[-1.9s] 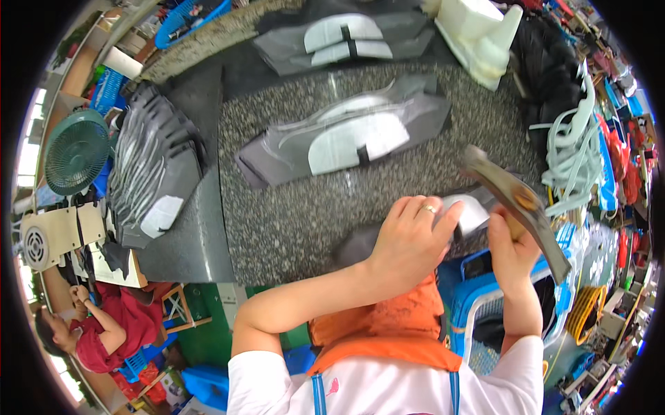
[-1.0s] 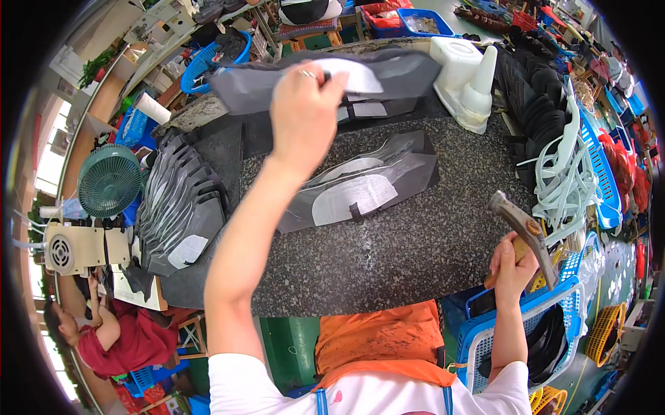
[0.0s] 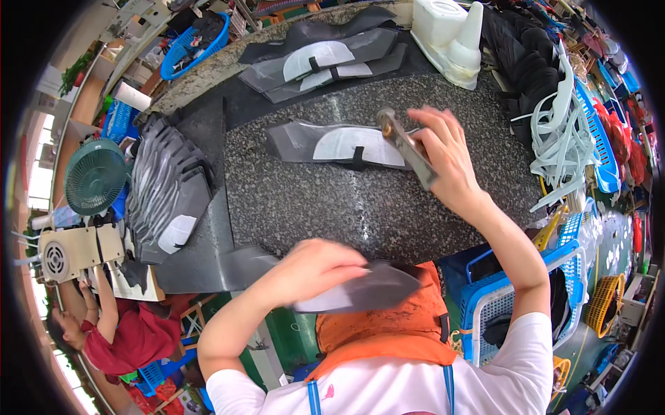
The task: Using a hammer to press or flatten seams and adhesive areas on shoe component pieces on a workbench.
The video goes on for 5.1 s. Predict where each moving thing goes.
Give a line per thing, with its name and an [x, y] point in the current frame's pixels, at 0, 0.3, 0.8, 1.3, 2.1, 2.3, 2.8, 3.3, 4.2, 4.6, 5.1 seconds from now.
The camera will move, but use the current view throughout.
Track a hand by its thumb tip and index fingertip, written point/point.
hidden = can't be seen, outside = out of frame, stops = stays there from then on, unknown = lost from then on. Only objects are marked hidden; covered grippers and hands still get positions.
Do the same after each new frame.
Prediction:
hammer with wooden handle: [407, 148] [447, 234] [439, 236] [416, 248] [456, 222] [465, 214] [435, 247] [394, 253] [417, 253] stops
gray shoe piece with white patch: [332, 290] [369, 262] [371, 262] [385, 265] [404, 245] [424, 236] [403, 248] [372, 266] [424, 231] stops
left hand: [354, 271]/[351, 262] [394, 232]/[397, 224] [382, 239]/[388, 229] [373, 249]/[374, 247] [385, 234]/[392, 226] [396, 235]/[402, 225] [378, 237]/[384, 227] [346, 258]/[347, 250] [356, 256]/[361, 244] [341, 261]/[350, 246] [341, 251]/[349, 235]
right hand: [409, 146]/[421, 142] [455, 242]/[461, 230] [448, 243]/[458, 232] [419, 244]/[440, 238] [457, 235]/[468, 222] [464, 230]/[471, 217] [433, 243]/[450, 235] [394, 252]/[413, 244] [422, 253]/[433, 245] [423, 256]/[430, 245] [414, 256]/[430, 246]

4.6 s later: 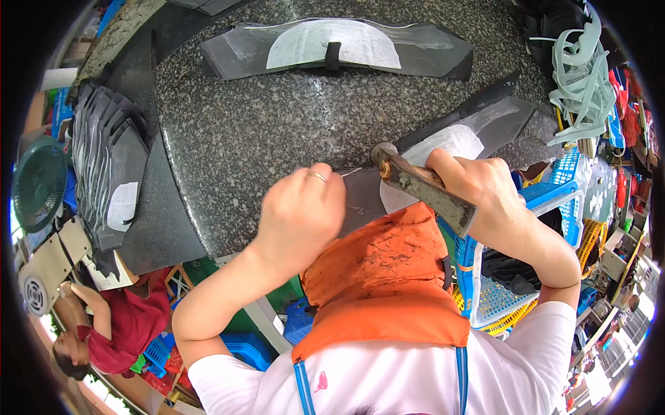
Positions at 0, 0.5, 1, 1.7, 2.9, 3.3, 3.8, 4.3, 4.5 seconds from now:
hammer with wooden handle: [420, 186] [418, 188] [407, 176] [370, 202] [496, 138] [467, 149] [446, 163] [481, 141] [480, 142]
gray shoe piece with white patch: [431, 154] [431, 151] [409, 185] [420, 156] outside stops
gray shoe piece with white patch: [334, 45] [334, 45] [334, 45] [334, 45] [320, 176] [335, 176] [315, 186] [381, 180] [400, 174]
left hand: [322, 198]/[332, 178] [320, 186]/[331, 164] [327, 193]/[332, 176] [312, 206]/[313, 198] [380, 172]/[376, 146] [393, 148]/[403, 129] [377, 165]/[384, 153] [392, 151]/[365, 148] [403, 146]/[392, 130]
right hand: [431, 188]/[441, 175] [420, 189]/[441, 176] [412, 178]/[430, 167] [364, 195]/[398, 182] [481, 143]/[491, 134] [472, 164]/[483, 152] [445, 161]/[470, 153] [471, 150]/[489, 143] [475, 148]/[490, 142]

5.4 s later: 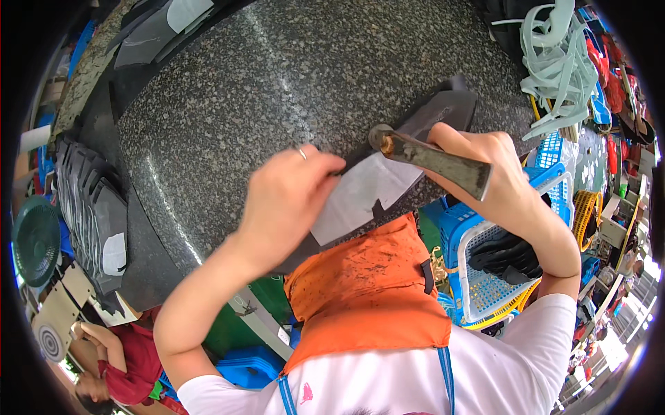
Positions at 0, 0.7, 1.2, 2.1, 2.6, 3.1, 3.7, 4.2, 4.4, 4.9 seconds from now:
hammer with wooden handle: [429, 159] [391, 193] [343, 237] [365, 210] [343, 228] [406, 167] [497, 106] [449, 89] [430, 95] [399, 174]
gray shoe piece with white patch: [364, 193] [349, 208] [350, 201] [379, 170] [379, 175] [357, 202] outside [223, 9] stops
gray shoe piece with white patch: [113, 245] [113, 245] [113, 245] [113, 245] [113, 245] [113, 245] [113, 245] [114, 248] [146, 245] [292, 268]
left hand: [329, 181]/[336, 169] [312, 210]/[316, 199] [291, 237]/[286, 233] [292, 232]/[289, 219] [286, 241]/[278, 235] [316, 261]/[294, 223] [242, 60]/[210, 11] [124, 229]/[107, 231] [161, 222]/[150, 223] [341, 214]/[340, 209]
right hand: [428, 167]/[444, 158] [383, 200]/[397, 188] [352, 229]/[348, 213] [363, 219]/[385, 203] [339, 238]/[338, 221] [373, 182]/[382, 166] [463, 108]/[460, 103] [420, 104]/[423, 97] [402, 111]/[410, 100] [385, 208]/[392, 186]

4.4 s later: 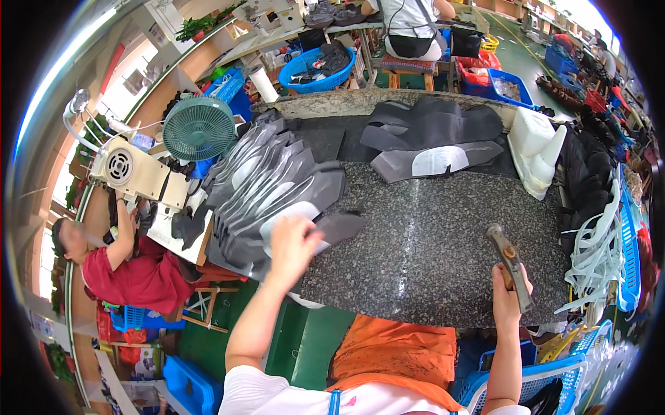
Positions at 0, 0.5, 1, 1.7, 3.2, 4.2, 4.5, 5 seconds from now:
hammer with wooden handle: [510, 266] [479, 298] [512, 291] [520, 294] [506, 286] [490, 300] [469, 309] [449, 306]
gray shoe piece with white patch: [306, 239] [397, 317] [426, 313] [438, 305] [455, 297] [459, 298] [449, 299] [434, 306]
left hand: [316, 238]/[309, 232] [435, 309]/[433, 309] [446, 310]/[455, 306] [453, 297]/[455, 292] [460, 285]/[458, 277] [437, 293]/[448, 284] [426, 297]/[434, 289] [406, 307]/[410, 300]
right hand: [493, 270]/[499, 265] [462, 314]/[473, 303] [490, 307]/[490, 292] [495, 317]/[501, 307] [502, 295]/[510, 292] [488, 301]/[497, 296] [467, 308]/[479, 305] [450, 313]/[460, 307]

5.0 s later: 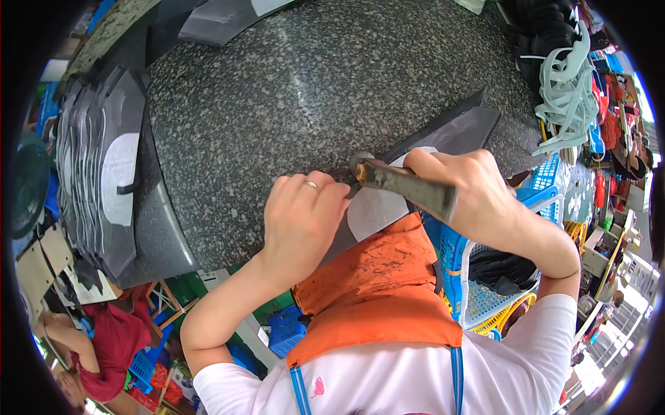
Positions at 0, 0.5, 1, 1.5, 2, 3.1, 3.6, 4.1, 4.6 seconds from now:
hammer with wooden handle: [403, 184] [405, 191] [410, 187] [391, 197] [462, 139] [459, 113] [465, 158] [466, 164] [435, 173]
gray shoe piece with white patch: [384, 200] [390, 197] [428, 155] [424, 153] [418, 161] outside stops
gray shoe piece with white patch: [120, 178] [120, 178] [120, 178] [120, 178] [120, 178] [161, 186] [350, 208] [356, 201] [366, 214]
left hand: [339, 203]/[339, 194] [329, 204]/[321, 202] [336, 199]/[342, 181] [316, 210]/[315, 197] [350, 212]/[335, 154] [195, 163]/[184, 170] [380, 173]/[384, 164] [385, 171]/[398, 160] [369, 182]/[375, 168]
right hand: [409, 193]/[422, 182] [414, 194]/[421, 185] [409, 199]/[413, 181] [380, 204]/[405, 194] [434, 154]/[436, 132] [435, 126]/[437, 108] [462, 169]/[468, 151] [463, 176]/[475, 167] [440, 176]/[453, 166]

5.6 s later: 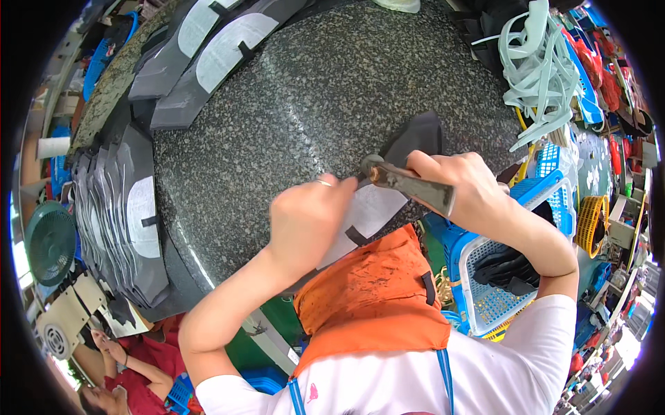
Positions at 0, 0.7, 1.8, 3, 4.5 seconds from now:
hammer with wooden handle: [408, 185] [402, 188] [333, 241] [338, 248] [404, 137]
gray shoe piece with white patch: [364, 215] [352, 213] [347, 206] [363, 194] hidden
left hand: [335, 202]/[345, 184] [324, 214]/[331, 194] [306, 245]/[301, 244] [293, 244]/[292, 233] unknown
right hand: [412, 188]/[425, 176] [398, 194]/[411, 181] [339, 231]/[355, 218] [339, 238]/[367, 226] [381, 152]/[394, 131]

